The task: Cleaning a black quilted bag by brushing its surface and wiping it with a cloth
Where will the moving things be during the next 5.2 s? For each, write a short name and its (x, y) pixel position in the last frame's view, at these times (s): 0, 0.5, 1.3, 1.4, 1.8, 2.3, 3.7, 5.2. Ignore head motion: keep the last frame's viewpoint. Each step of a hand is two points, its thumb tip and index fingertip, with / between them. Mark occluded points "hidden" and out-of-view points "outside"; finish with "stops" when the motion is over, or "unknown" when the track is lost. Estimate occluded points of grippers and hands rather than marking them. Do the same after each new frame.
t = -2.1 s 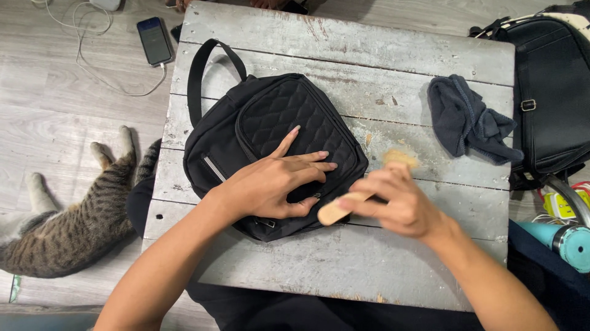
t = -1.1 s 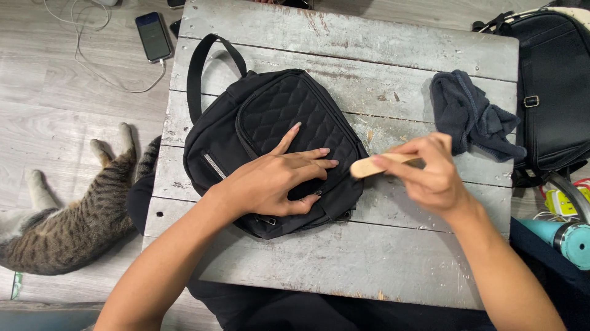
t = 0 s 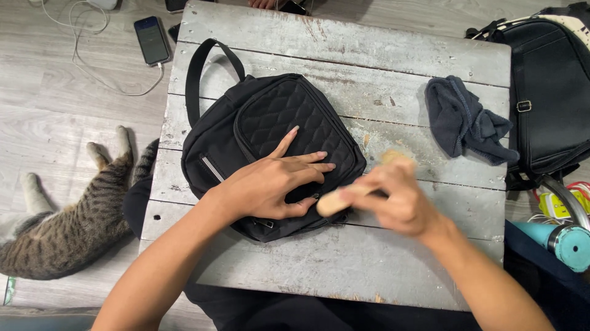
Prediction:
wooden brush: (354, 192) (382, 164) (365, 184) (387, 162) (392, 152) (373, 174) (344, 211) (368, 181)
left hand: (313, 203)/(322, 185) (313, 203)/(322, 184) (314, 203)/(323, 183) (314, 203)/(323, 183) (313, 203)/(322, 183) (313, 203)/(323, 184) (313, 203)/(321, 185) (302, 200)/(311, 195)
right hand: (369, 189)/(346, 194) (388, 171)/(367, 168) (375, 186)/(355, 187) (387, 171)/(369, 168) (391, 163)/(374, 158) (374, 180)/(359, 180) (356, 204)/(336, 209) (371, 191)/(353, 187)

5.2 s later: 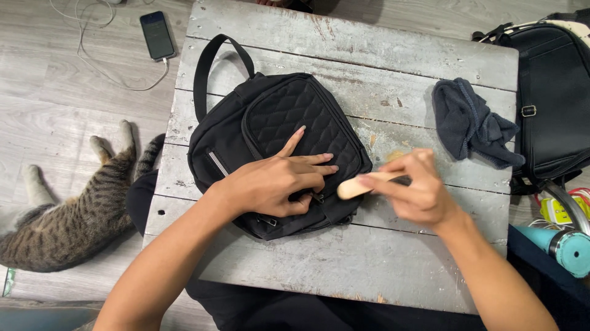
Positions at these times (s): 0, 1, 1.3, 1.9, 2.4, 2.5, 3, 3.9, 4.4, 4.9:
black quilted backpack: (278, 155) (282, 156) (284, 159) (290, 159) (285, 154) (284, 153) (284, 153) (283, 154) (287, 155) (288, 150)
wooden brush: (374, 181) (416, 144) (415, 139) (414, 137) (403, 148) (403, 148) (403, 148) (403, 148) (403, 148) (407, 139)
dark gray cloth: (472, 124) (472, 124) (472, 124) (472, 124) (472, 124) (476, 112) (403, 147) (362, 178) (457, 118) (463, 129)
left hand: (308, 199)/(317, 194) (268, 156)/(271, 109) (261, 160)/(256, 114) (308, 178)/(307, 127) (317, 194)/(315, 123) (318, 191)/(314, 121) (317, 192)/(315, 120) (317, 191)/(315, 123) (314, 192)/(314, 124) (313, 179)/(318, 98)
right hand: (377, 191)/(359, 187) (416, 147)/(407, 139) (416, 143)/(419, 128) (409, 138)/(415, 134) (426, 131)/(446, 109) (443, 121)/(468, 92) (384, 146)/(390, 128) (351, 181)/(355, 162) (435, 121)/(455, 97) (407, 145)/(410, 127)

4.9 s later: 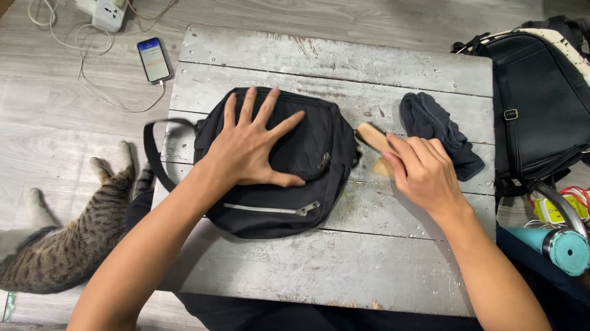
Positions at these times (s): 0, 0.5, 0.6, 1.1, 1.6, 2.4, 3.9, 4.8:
wooden brush: (386, 147) (356, 156) (357, 160) (335, 210) (351, 176) (343, 183) (332, 201) (350, 180)
left hand: (300, 189)/(301, 113) (296, 172)/(290, 106) (296, 173)/(290, 106) (295, 173)/(289, 107) (297, 172)/(290, 111) (299, 165)/(290, 112) (301, 162)/(287, 108) (302, 160)/(286, 106)
right hand: (387, 153)/(389, 136) (366, 162)/(355, 143) (372, 166)/(355, 153) (341, 203)/(333, 197) (358, 176)/(343, 171) (349, 186)/(336, 178) (351, 200)/(334, 193) (357, 186)/(349, 179)

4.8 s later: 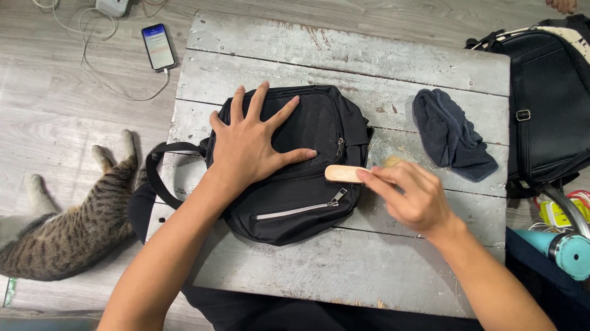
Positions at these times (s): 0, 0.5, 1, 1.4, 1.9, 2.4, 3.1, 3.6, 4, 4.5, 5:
black quilted backpack: (288, 163) (290, 165) (298, 168) (304, 171) stops
wooden brush: (362, 177) (376, 169) (386, 151) (385, 153) (359, 189) (380, 165) (336, 232) (339, 227) (343, 212) (330, 231) (330, 232)
left hand: (313, 155)/(298, 98) (309, 146)/(287, 100) (284, 129)/(225, 117) (301, 142)/(281, 107) (312, 159)/(314, 120) stops
right hand: (368, 184)/(361, 176) (398, 167)/(384, 163) (397, 162)/(392, 148) (395, 170)/(387, 156) (378, 203)/(361, 187) (390, 187)/(378, 172) (361, 239)/(345, 225) (352, 238)/(346, 219) (358, 224)/(351, 212) (347, 237)/(340, 223) (344, 238)/(337, 225)

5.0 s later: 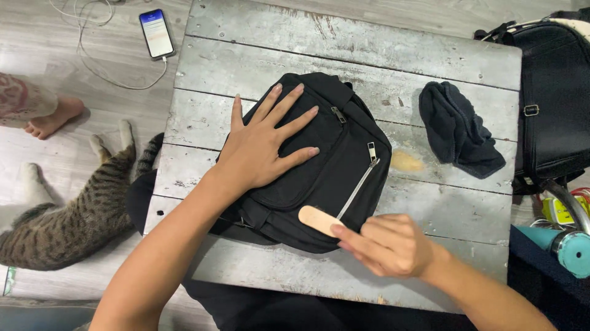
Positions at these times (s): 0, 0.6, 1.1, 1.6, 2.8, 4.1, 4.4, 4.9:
wooden brush: (333, 227) (349, 199) (377, 167) (392, 164) (343, 233) (320, 240) (326, 229) (336, 224)
right hand: (347, 234)/(341, 220) (370, 210)/(359, 201) (388, 182)/(381, 172) (406, 180)/(397, 170) (365, 240)/(356, 229) (338, 254)/(330, 237) (344, 246)/(334, 231) (354, 236)/(346, 226)

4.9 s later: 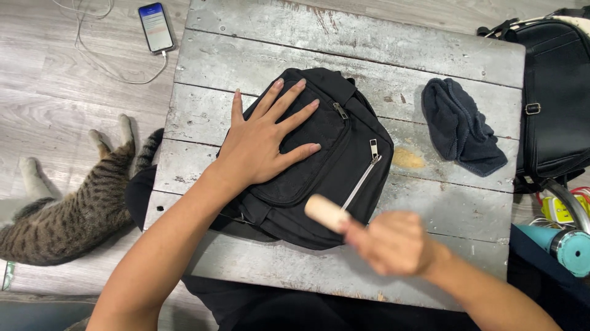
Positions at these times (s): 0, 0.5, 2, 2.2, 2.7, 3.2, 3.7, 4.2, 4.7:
wooden brush: (338, 221) (346, 228) (354, 227) (450, 119) (414, 120) (406, 127) stops
dark gray cloth: (462, 126) (462, 126) (462, 126) (462, 126) (462, 126) (459, 116) (386, 149) (333, 195) (313, 216)
left hand: (317, 147)/(318, 102) (317, 147)/(319, 101) (308, 132)/(311, 91) (309, 131)/(311, 90) (308, 130)/(310, 91) (307, 131)/(310, 90) (309, 132)/(310, 91) (310, 141)/(312, 95) (312, 142)/(312, 94)
right hand: (356, 233)/(348, 222) (363, 236)/(359, 228) (378, 231)/(366, 221) (452, 137)/(453, 135) (415, 134)/(419, 111) (436, 123)/(463, 89) (382, 153)/(383, 136) (340, 200)/(327, 192) (320, 227)/(303, 216)

